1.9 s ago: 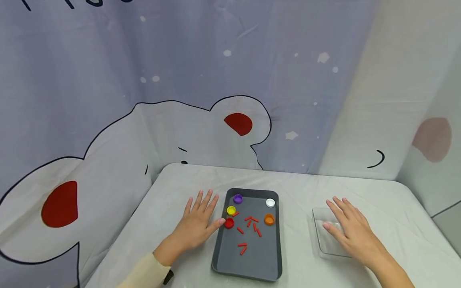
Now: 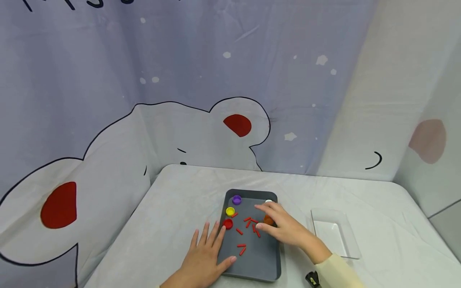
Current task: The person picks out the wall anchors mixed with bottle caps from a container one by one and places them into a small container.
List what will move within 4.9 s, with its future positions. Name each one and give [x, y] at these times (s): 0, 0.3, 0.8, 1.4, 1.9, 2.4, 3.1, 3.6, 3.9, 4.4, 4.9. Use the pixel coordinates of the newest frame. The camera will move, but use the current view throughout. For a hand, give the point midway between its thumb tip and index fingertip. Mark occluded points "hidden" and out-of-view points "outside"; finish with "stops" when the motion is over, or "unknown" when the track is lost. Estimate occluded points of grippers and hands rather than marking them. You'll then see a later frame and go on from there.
red wall anchor: [239, 231] [239, 231] [239, 231] [239, 231] [239, 231] [240, 231] [244, 222] [259, 220] [272, 220] [296, 218] [318, 220]
right hand: [253, 214] [245, 218] [238, 228] [237, 230] [236, 230] [236, 231] [241, 222] [255, 221] [267, 220] [292, 218] [314, 220]

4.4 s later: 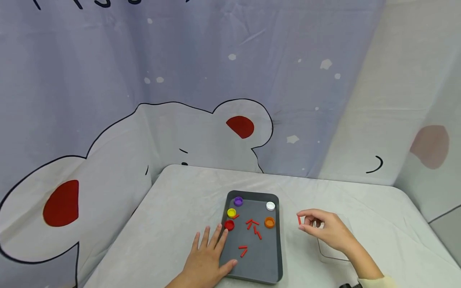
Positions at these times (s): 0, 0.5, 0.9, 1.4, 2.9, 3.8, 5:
red wall anchor: [299, 220] [321, 222] [331, 224] [328, 240] stops
right hand: [294, 220] [316, 223] [327, 224] [329, 224] [262, 233] [243, 243] [240, 246]

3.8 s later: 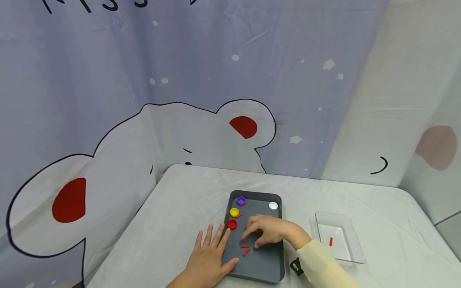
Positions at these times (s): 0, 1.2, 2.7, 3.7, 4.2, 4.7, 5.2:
red wall anchor: [245, 246] [245, 246] [244, 246] [256, 224] [269, 224] [290, 221] [313, 218]
right hand: [246, 242] [242, 246] [239, 244] [252, 223] [266, 224] [286, 221] [308, 218]

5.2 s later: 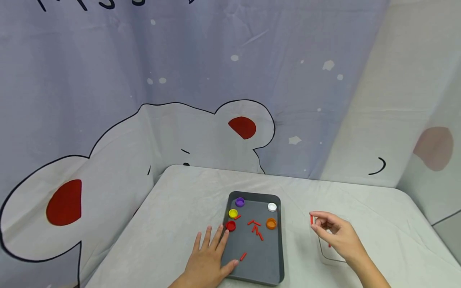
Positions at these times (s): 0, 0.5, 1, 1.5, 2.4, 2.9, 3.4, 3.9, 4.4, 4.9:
red wall anchor: [312, 219] [333, 221] [344, 223] [348, 227] [341, 232] [337, 235] stops
right hand: [307, 219] [328, 221] [340, 222] [345, 223] [314, 228] [287, 232] [262, 239] [250, 246] [242, 254] [240, 257]

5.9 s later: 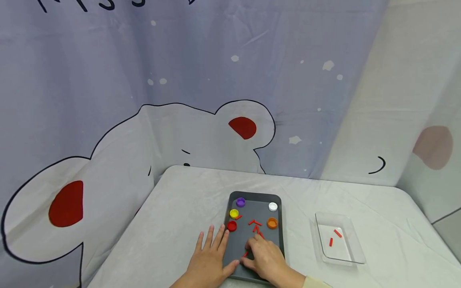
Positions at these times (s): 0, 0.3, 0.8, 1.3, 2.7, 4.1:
red wall anchor: [245, 254] [245, 254] [248, 253] [250, 246] [290, 229] [340, 228]
right hand: [242, 253] [242, 253] [244, 254] [246, 247] [285, 230] [333, 228]

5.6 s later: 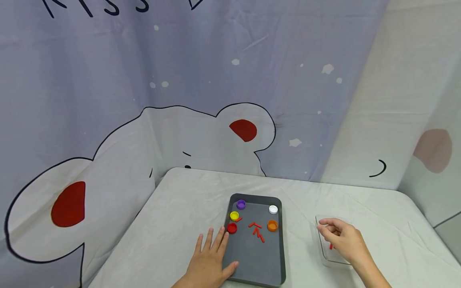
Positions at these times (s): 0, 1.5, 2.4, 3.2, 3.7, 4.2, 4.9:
right hand: [314, 223] [264, 216] [257, 221] [256, 224] stops

